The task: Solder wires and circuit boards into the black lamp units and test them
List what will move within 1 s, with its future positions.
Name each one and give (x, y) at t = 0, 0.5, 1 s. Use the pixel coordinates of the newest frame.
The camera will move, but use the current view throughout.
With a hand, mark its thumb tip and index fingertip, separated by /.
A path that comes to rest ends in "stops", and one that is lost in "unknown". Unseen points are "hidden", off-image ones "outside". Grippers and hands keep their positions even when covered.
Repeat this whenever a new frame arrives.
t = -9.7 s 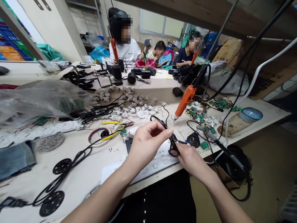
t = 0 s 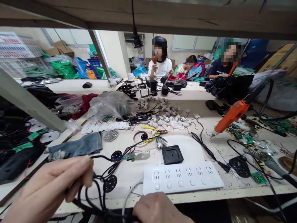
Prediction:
black power cord with green circuit board: (93, 197) (82, 193) (69, 188)
right hand: outside (156, 194)/(156, 201) unknown

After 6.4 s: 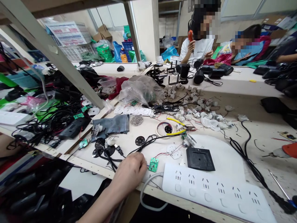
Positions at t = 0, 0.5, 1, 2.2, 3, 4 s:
left hand: (141, 161)/(143, 168) (142, 162)/(143, 169) (146, 162)/(141, 170) (147, 164)/(141, 174) stops

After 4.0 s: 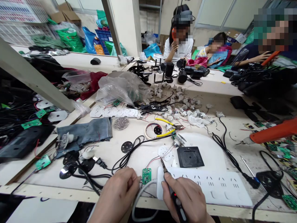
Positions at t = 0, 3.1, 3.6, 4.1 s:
black power cord with green circuit board: (89, 180) (103, 189) stops
soldering iron: (171, 188) hidden hidden (200, 186)

